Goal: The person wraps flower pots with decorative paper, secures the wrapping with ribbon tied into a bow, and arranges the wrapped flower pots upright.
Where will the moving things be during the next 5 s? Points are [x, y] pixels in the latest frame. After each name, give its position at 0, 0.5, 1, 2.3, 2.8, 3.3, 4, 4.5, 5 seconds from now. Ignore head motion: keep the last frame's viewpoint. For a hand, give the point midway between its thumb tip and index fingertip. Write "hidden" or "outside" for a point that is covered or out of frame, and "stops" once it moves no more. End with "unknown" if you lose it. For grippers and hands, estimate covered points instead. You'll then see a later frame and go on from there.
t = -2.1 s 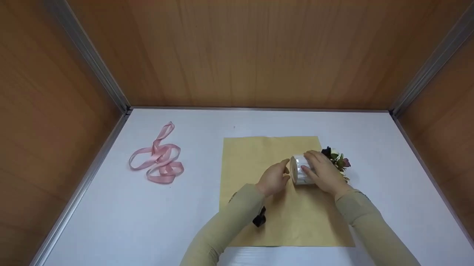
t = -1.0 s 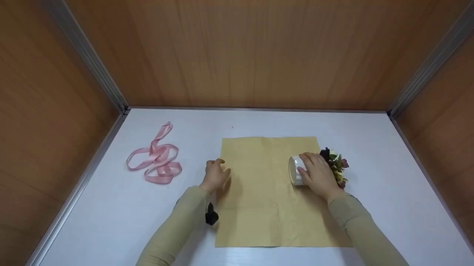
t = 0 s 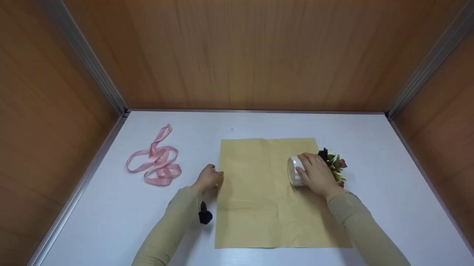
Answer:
green and yellow wrapping paper: [275, 191] [275, 190] [276, 190] [291, 188] [309, 188] [315, 188] [319, 177] [320, 173] [323, 179]
left hand: [215, 170] [219, 173] [221, 172] [269, 143] [287, 143] [294, 146] [301, 160] [302, 168] [303, 172]

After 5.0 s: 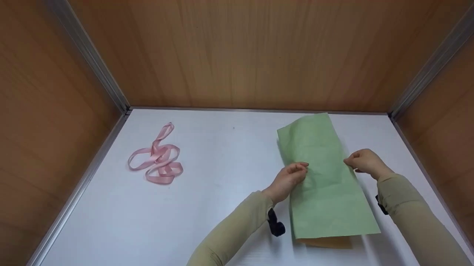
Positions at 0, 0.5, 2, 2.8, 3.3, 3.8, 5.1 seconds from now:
green and yellow wrapping paper: [324, 180] [322, 182] [318, 190] [315, 192] [316, 192] [315, 189] [314, 182]
left hand: [304, 173] [304, 171] [291, 164] [296, 162] [303, 172] [302, 173] [307, 169]
right hand: [342, 163] [318, 162] [302, 170] stops

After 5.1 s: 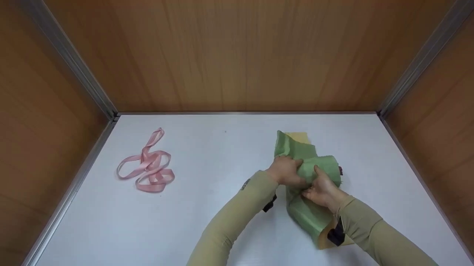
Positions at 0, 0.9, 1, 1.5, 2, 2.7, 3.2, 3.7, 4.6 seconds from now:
green and yellow wrapping paper: [307, 184] [296, 176] [293, 178] [290, 176] [291, 177] [290, 177] [293, 178] stops
left hand: [300, 171] [291, 185] [288, 190] [279, 194] [272, 198] [274, 196] [275, 198] [231, 182] [250, 192]
right hand: [309, 175] [297, 172] [294, 175] [291, 172] [275, 170] [278, 168] [279, 168] [274, 168] [272, 172]

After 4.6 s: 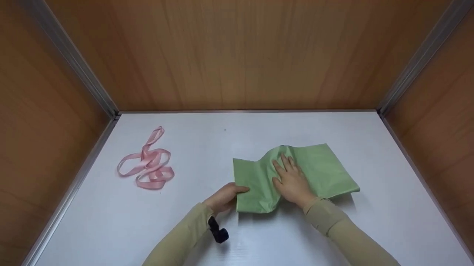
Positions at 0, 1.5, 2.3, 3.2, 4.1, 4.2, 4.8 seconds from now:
green and yellow wrapping paper: [293, 177] [303, 170] [305, 171] [305, 170] [301, 171] [303, 172] [306, 171]
left hand: [249, 189] [273, 170] [276, 164] [292, 179] [295, 187] stops
right hand: [271, 169] [276, 156] [287, 151] [306, 151] [314, 142] [313, 141] [346, 168]

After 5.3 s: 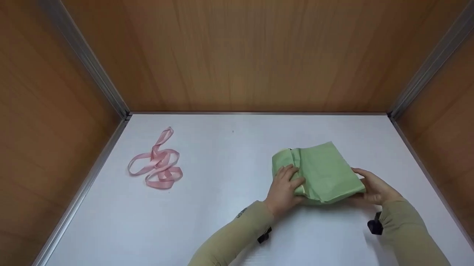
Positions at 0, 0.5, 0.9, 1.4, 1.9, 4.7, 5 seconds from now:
green and yellow wrapping paper: [315, 174] [317, 174] [318, 176] [320, 173] [311, 174] [303, 172] [300, 171]
right hand: [343, 174] [338, 174] [337, 184] [341, 179] [324, 173] unknown

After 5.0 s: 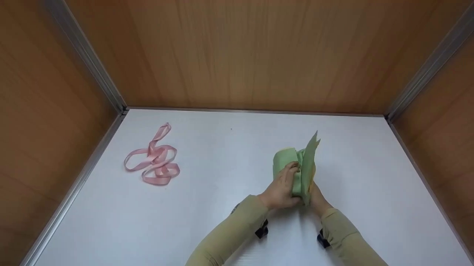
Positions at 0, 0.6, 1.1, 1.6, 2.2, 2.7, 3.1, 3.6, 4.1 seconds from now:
green and yellow wrapping paper: [298, 171] [292, 176] [293, 176] [290, 176] [291, 176] [290, 176] [289, 176] [287, 177] [283, 177]
left hand: [298, 184] [275, 156] [278, 157] [280, 154] [282, 151] [278, 157] [278, 157] [274, 160] unknown
right hand: [298, 173] [290, 165] [286, 171] [285, 172] [285, 174] [291, 166] [291, 164] [289, 162] [281, 168]

